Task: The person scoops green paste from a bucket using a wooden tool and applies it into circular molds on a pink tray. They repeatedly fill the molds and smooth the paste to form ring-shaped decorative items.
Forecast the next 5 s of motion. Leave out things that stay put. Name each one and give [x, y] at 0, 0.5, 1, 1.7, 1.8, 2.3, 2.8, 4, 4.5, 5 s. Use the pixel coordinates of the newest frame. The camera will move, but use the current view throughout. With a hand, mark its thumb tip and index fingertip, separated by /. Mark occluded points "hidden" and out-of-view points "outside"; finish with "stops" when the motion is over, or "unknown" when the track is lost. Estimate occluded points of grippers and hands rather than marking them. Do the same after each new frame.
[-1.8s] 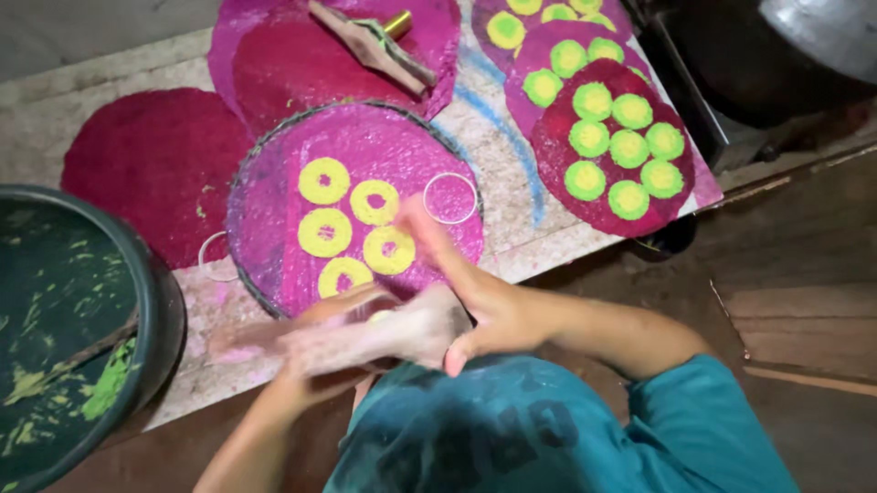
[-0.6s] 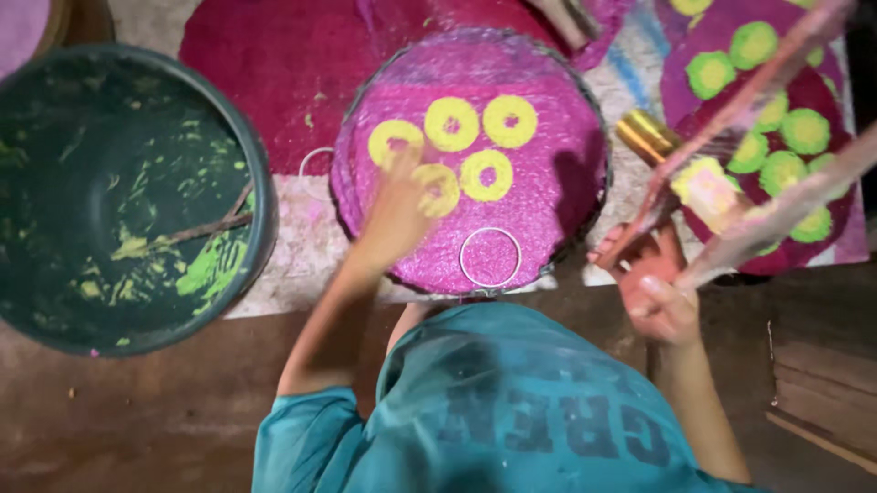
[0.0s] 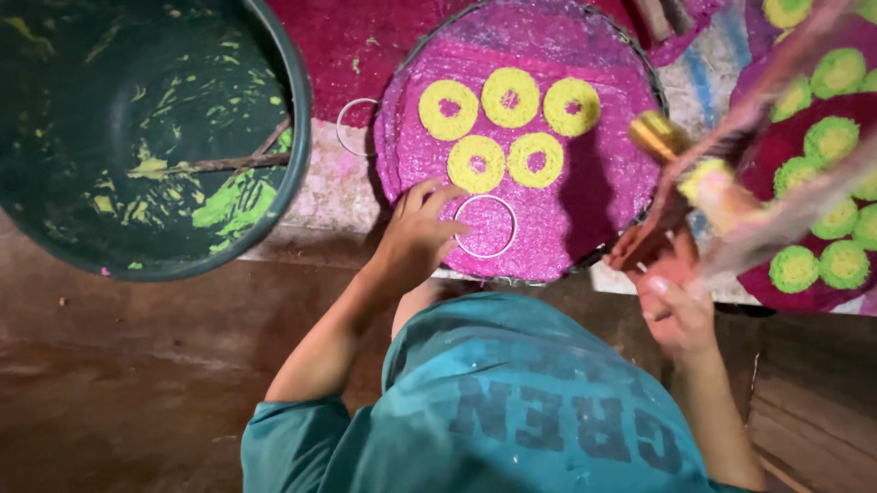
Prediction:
wooden dough press with brass cylinder: [733, 205] [550, 230] [514, 202] [501, 188] [499, 190] [531, 170] [594, 135] [719, 207] [613, 169] [598, 153]
white ring mold: [484, 226] [478, 223] [478, 223] [478, 223] [478, 223] [478, 223] [478, 223] [557, 205] [560, 193] [560, 193]
left hand: [455, 240]/[466, 227] [421, 154]/[465, 93] [359, 133]/[382, 125] [359, 100]/[386, 103] [365, 103]/[385, 109] [404, 85]/[445, 67] [466, 220]/[430, 161] [578, 205]/[565, 147] [490, 59]/[528, 81] [484, 61]/[512, 83]
right hand: [658, 284]/[652, 219] [640, 245]/[576, 279] [583, 219]/[569, 265] [553, 208]/[557, 242] [551, 212]/[562, 255] [585, 197]/[591, 235] [645, 200]/[594, 198] [750, 274]/[663, 249] [666, 183]/[661, 248] [637, 172]/[641, 193]

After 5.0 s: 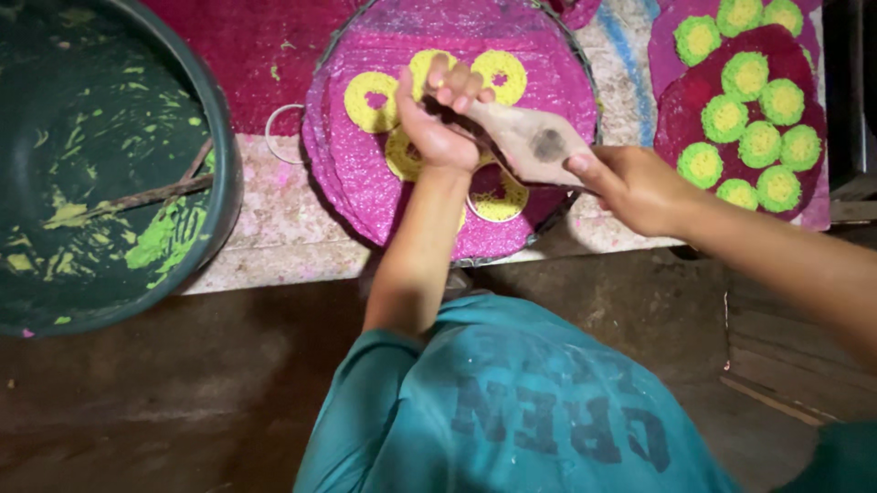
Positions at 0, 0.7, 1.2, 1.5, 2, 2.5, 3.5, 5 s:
wooden dough press with brass cylinder: [532, 145] [525, 139] [608, 145] [669, 179] [691, 263] outside outside outside
white ring mold: [496, 192] [496, 192] [484, 197] [490, 196] [539, 173] [539, 180] stops
flat wooden spatula stick: [133, 201] [133, 201] [133, 201] [133, 201] [133, 201] [133, 201] [79, 293] outside
left hand: [402, 70]/[434, 88] [397, 58]/[433, 80] [500, 236]/[445, 165] [508, 223]/[464, 160] [631, 300]/[668, 250] outside/[551, 444] outside outside
right hand: [572, 159]/[582, 176] [566, 154]/[580, 174] [641, 201]/[595, 193] [694, 248]/[634, 222] [699, 357]/[678, 289] outside/[639, 440] [116, 273]/[91, 251] [72, 330]/outside

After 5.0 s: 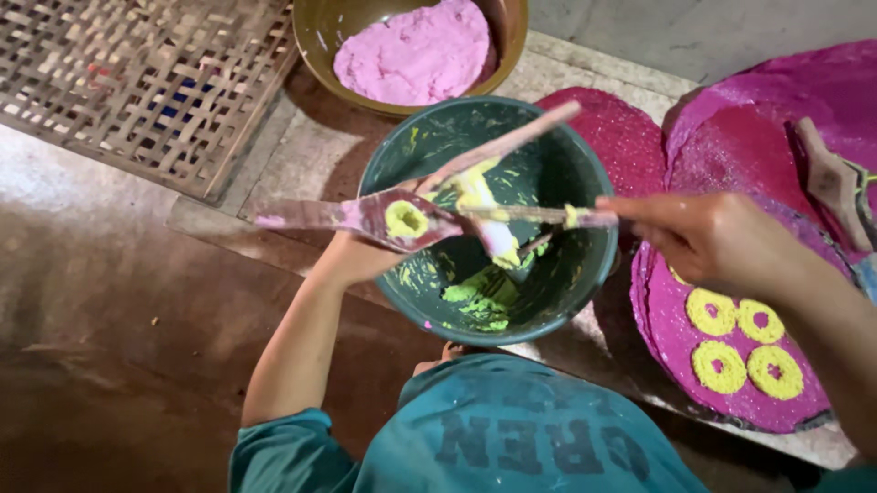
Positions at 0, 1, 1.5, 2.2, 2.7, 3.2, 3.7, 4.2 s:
wooden dough press with brass cylinder: [425, 208] [439, 193] [409, 182] [434, 193] [427, 199] [416, 191] [405, 172] [402, 174]
flat wooden spatula stick: [537, 214] [526, 209] [559, 178] [526, 247] [545, 229] [484, 227] [466, 222] [456, 229]
left hand: [429, 240]/[424, 194] [437, 208]/[421, 140] [407, 226]/[406, 197] [435, 239]/[441, 217] [427, 241]/[434, 215] [439, 222]/[421, 186] [420, 190]/[396, 157] [414, 181]/[392, 151]
right hand: [638, 235]/[605, 207] [617, 228]/[584, 210] [636, 224]/[619, 195] [571, 290]/[556, 264] [601, 277]/[587, 255] [535, 269]/[519, 239] [506, 265]/[486, 233] [494, 268]/[480, 238]

